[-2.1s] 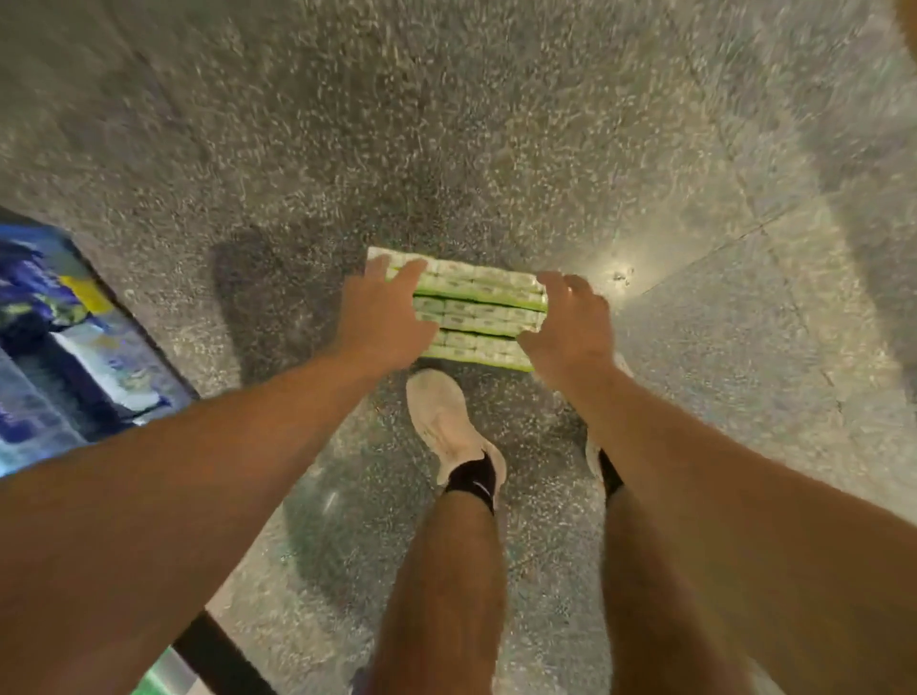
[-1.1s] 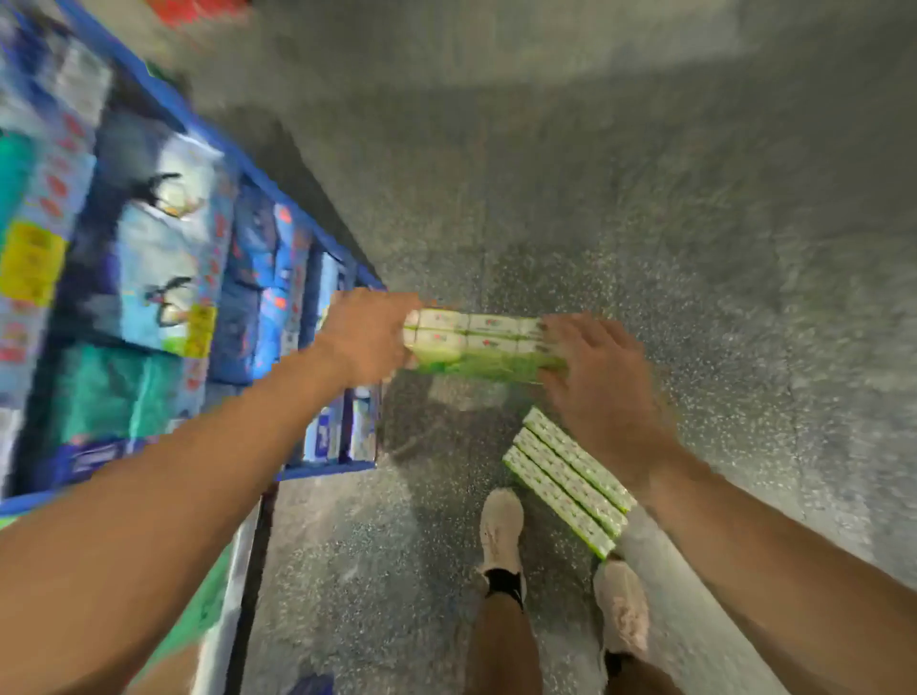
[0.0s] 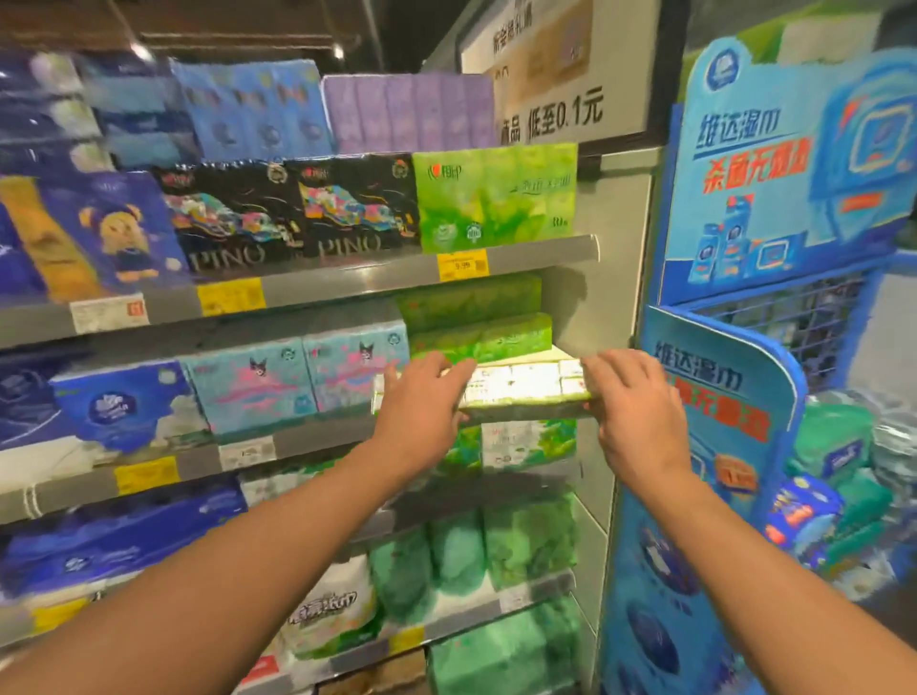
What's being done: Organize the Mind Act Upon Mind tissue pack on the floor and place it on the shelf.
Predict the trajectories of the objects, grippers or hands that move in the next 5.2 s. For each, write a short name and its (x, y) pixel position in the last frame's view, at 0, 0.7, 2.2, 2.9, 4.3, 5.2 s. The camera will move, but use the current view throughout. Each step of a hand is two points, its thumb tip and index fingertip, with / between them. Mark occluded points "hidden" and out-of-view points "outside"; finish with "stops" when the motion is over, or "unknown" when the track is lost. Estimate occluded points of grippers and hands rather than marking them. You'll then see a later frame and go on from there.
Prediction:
green and white tissue pack: (502, 388) (485, 350) hidden hidden hidden (500, 345)
green and white tissue pack: outside outside outside outside outside (562, 362)
left hand: (461, 413)/(468, 363) (460, 356)/(460, 342) outside outside outside (540, 384)/(526, 346)
right hand: (605, 410)/(585, 364) (533, 357)/(522, 335) unknown

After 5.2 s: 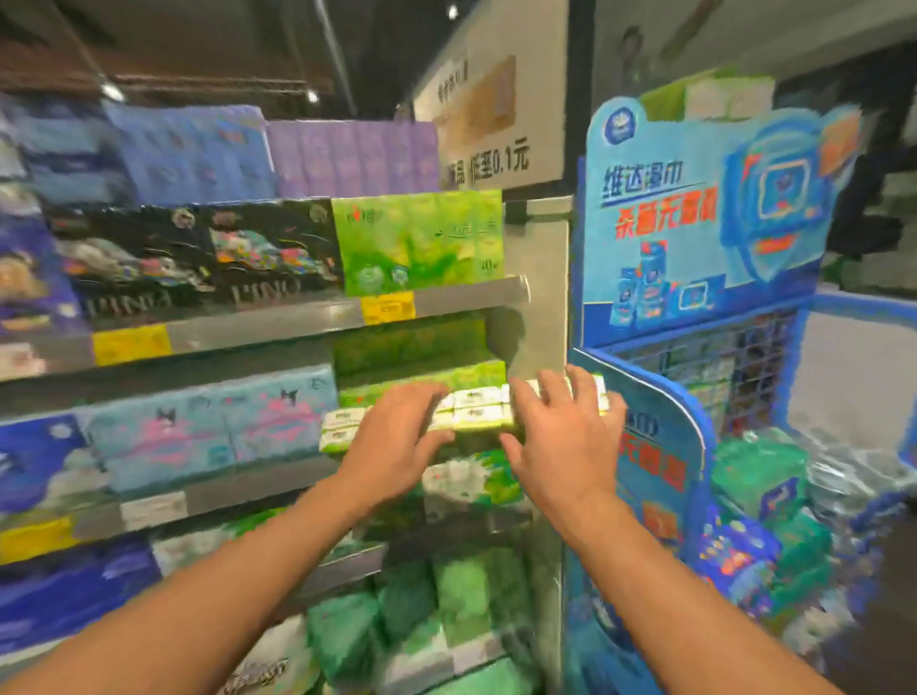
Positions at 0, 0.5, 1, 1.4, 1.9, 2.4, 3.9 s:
green and white tissue pack: (470, 411) (441, 351) (423, 359) (450, 338) stops
left hand: (450, 435)/(440, 394) (436, 349)/(425, 342) (408, 362)/(397, 366) (423, 392)/(417, 367) outside/(671, 677) unknown
right hand: (503, 445)/(518, 395) (463, 363)/(476, 338) (435, 355)/(449, 336) (449, 390)/(459, 361) outside unknown

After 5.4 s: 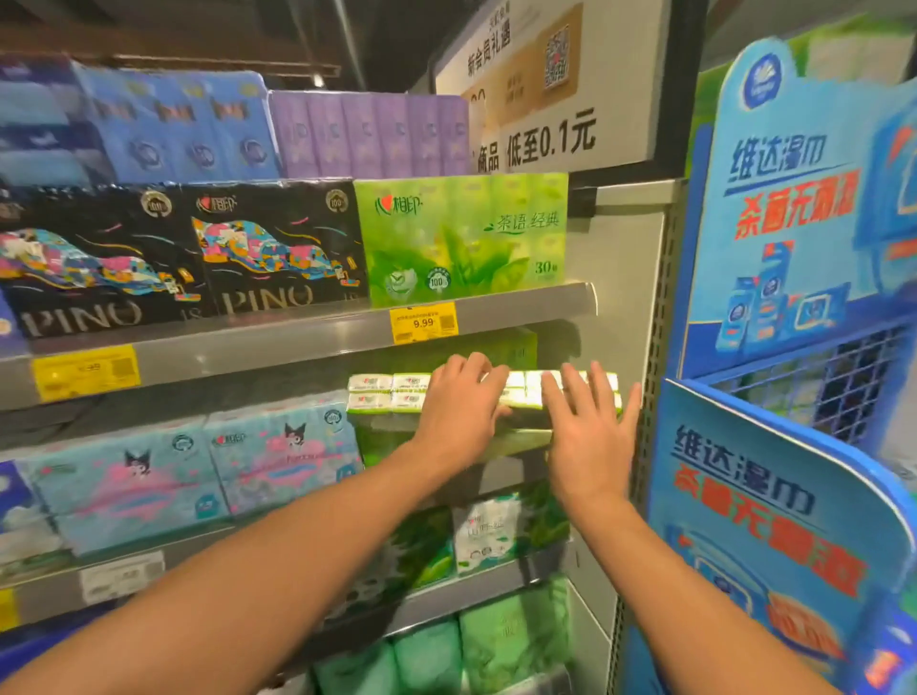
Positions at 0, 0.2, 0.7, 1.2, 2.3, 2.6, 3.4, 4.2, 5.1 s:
green and white tissue pack: (494, 397) (481, 374) (461, 375) (458, 384) stops
green and white tissue pack: outside outside outside outside outside outside outside hidden (458, 559)
left hand: (505, 411)/(499, 378) (498, 378)/(489, 361) (466, 382)/(447, 369) (484, 439)/(480, 405) unknown
right hand: (571, 443)/(556, 386) (550, 412)/(534, 360) (489, 379)/(516, 379) (511, 430)/(525, 392) unknown

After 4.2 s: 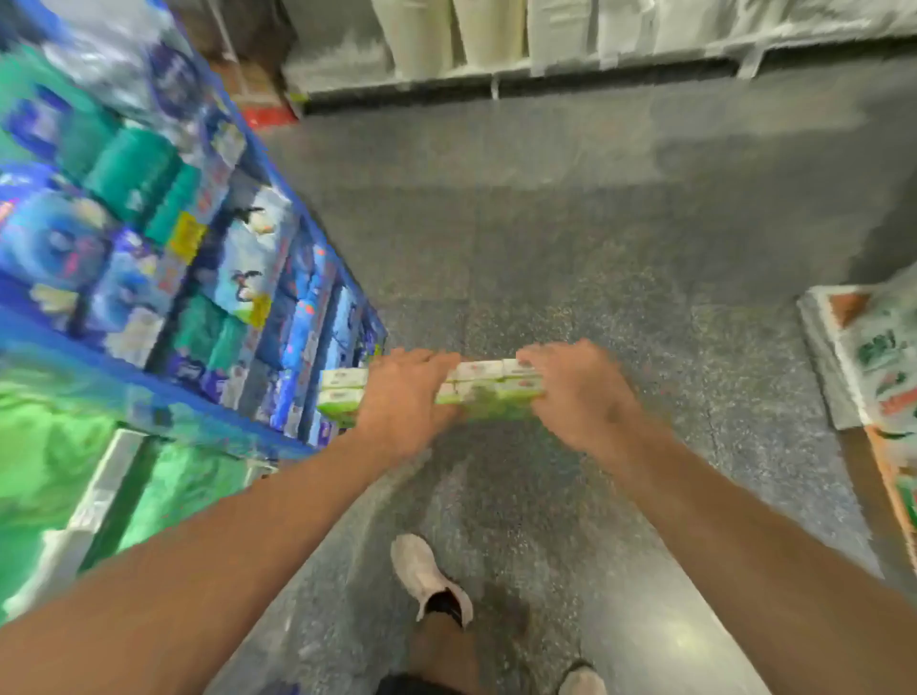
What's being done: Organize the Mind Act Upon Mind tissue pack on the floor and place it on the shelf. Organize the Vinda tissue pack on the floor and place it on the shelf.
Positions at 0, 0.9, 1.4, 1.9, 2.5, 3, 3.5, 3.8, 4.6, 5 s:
green and white tissue pack: (461, 390) outside outside outside outside stops
left hand: (469, 417)/(461, 365) outside outside outside outside outside unknown
right hand: (536, 400)/(519, 368) outside outside outside outside outside outside outside outside outside

